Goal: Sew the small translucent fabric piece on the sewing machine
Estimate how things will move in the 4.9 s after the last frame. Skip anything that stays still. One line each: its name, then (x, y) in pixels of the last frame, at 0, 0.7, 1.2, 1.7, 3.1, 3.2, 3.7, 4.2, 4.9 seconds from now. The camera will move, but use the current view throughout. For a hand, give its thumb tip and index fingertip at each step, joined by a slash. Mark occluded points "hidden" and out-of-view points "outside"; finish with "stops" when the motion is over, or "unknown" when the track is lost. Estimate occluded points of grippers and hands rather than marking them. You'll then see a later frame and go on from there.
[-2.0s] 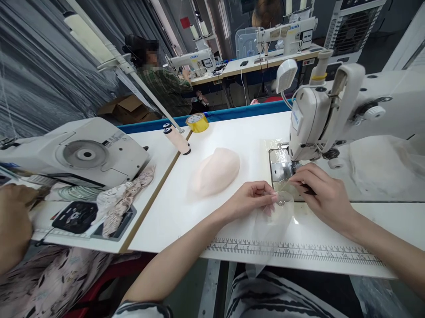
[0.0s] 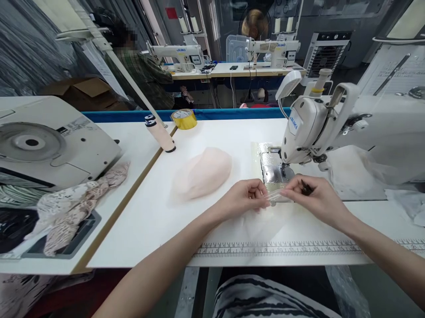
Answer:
small translucent fabric piece: (263, 216) (266, 220) (265, 221) (266, 219) (267, 232) (267, 235) (261, 239) (266, 218) (268, 205)
green-handled thread snips: (305, 188) (297, 200) (289, 202) (292, 193) (309, 214) (305, 215) (306, 212) (307, 210) (310, 202)
left hand: (271, 203)/(267, 200) (270, 200)/(269, 205) (270, 199)/(268, 205) (270, 199)/(267, 205) (276, 225)/(280, 225) (276, 229)/(280, 230) (275, 232)/(275, 235) (277, 200)/(276, 199) (272, 186)/(266, 191)
right hand: (280, 194)/(285, 199) (276, 202)/(279, 203) (281, 199)/(275, 203) (285, 195)/(281, 196) (288, 198)/(287, 206) (285, 204)/(285, 212) (285, 206)/(287, 214) (283, 211)/(284, 213) (286, 201)/(291, 210)

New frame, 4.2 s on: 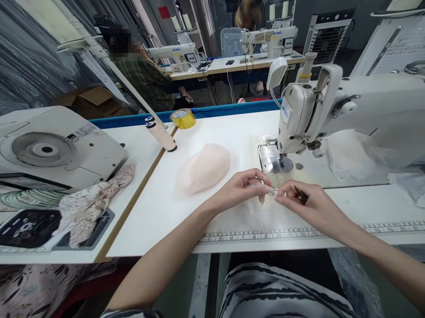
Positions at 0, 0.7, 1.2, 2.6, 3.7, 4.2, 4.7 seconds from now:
small translucent fabric piece: (262, 207) (263, 195) (261, 204) (263, 201) (260, 210) (260, 210) (254, 205)
green-handled thread snips: (301, 197) (305, 189) (300, 189) (303, 180) (295, 184) (290, 191) (293, 190)
left hand: (272, 189)/(271, 188) (266, 176)/(262, 182) (274, 194)/(268, 191) (270, 190)/(270, 183) (274, 194)/(272, 196) (273, 203)/(269, 205) (267, 184)/(268, 177)
right hand: (278, 199)/(280, 202) (281, 189)/(287, 199) (277, 191)/(283, 200) (279, 180)/(279, 186) (277, 192)/(276, 195) (276, 186)/(279, 194) (327, 227)/(330, 226)

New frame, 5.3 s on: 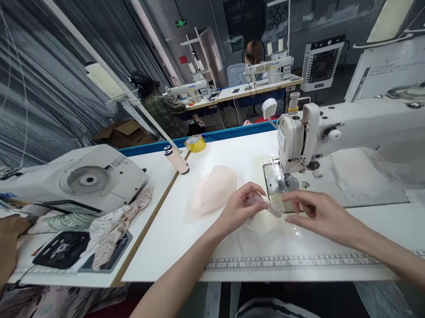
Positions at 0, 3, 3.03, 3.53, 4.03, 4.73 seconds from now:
small translucent fabric piece: (263, 226) (267, 221) (268, 220) (255, 213) (251, 221) (269, 222)
green-handled thread snips: (303, 208) (295, 198) (295, 197) (303, 202) (298, 199) (292, 195)
left hand: (271, 201)/(265, 195) (272, 210)/(273, 205) (272, 210)/(272, 206) (255, 179)/(255, 185) (252, 179)/(254, 184) (269, 196)/(267, 196)
right hand: (289, 213)/(285, 201) (280, 207)/(280, 204) (280, 207)/(280, 204) (283, 195)/(280, 201) (346, 267)/(341, 258) (274, 198)/(276, 202)

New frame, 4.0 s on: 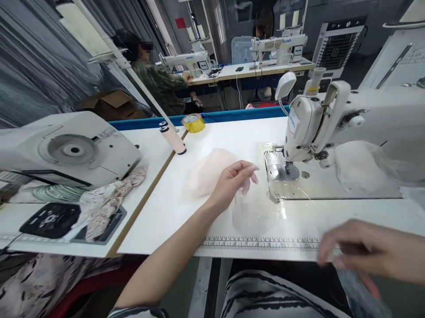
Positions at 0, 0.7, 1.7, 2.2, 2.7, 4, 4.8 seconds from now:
small translucent fabric piece: (251, 208) (268, 210) (274, 201) (270, 205) (271, 204) (272, 208) (272, 210)
green-handled thread snips: (299, 190) (293, 186) (289, 187) (282, 188) (282, 190) (287, 194) (293, 197)
left hand: (255, 167)/(257, 172) (270, 185)/(268, 185) (261, 187)/(269, 190) (264, 189)/(274, 189) (264, 190)/(274, 190) (264, 190)/(274, 191) (275, 199)/(275, 200)
right hand: (339, 256)/(335, 248) (276, 187)/(276, 191) (283, 191)/(275, 166) (281, 195)/(273, 169) (281, 196)/(270, 172) (285, 198)/(270, 178) (280, 205)/(276, 195)

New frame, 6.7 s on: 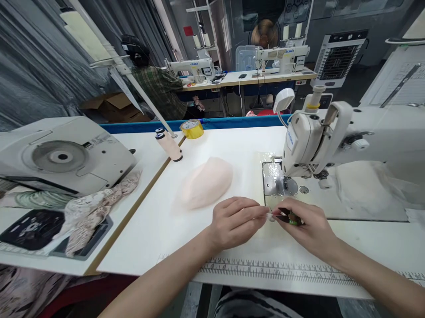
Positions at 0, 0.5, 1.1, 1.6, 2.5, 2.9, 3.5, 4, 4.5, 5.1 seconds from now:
green-handled thread snips: (290, 218) (284, 215) stops
right hand: (277, 216)/(275, 219) (277, 216)/(269, 213) (276, 218)/(264, 199) stops

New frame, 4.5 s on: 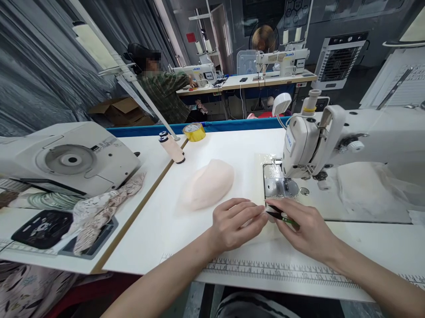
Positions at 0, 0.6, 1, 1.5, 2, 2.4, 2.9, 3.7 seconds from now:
small translucent fabric piece: (268, 227) (268, 228) (268, 228) (271, 225) (273, 226) (272, 227) (273, 228) (263, 243)
green-handled thread snips: (282, 215) (281, 215) (281, 215) (294, 213) (296, 208) (291, 215) (295, 214) (319, 223)
left hand: (263, 214)/(267, 220) (263, 214)/(267, 219) (264, 215)/(268, 220) (267, 215)/(268, 222) (268, 217)/(270, 223) (268, 217)/(269, 223) (269, 220)/(270, 225) (265, 223)/(271, 234)
right hand: (281, 218)/(266, 202) (281, 219)/(265, 201) (279, 218)/(266, 201) (277, 212)/(273, 208) (277, 207)/(281, 214) (273, 213)/(271, 213) (284, 210)/(280, 211) (302, 218)/(303, 222)

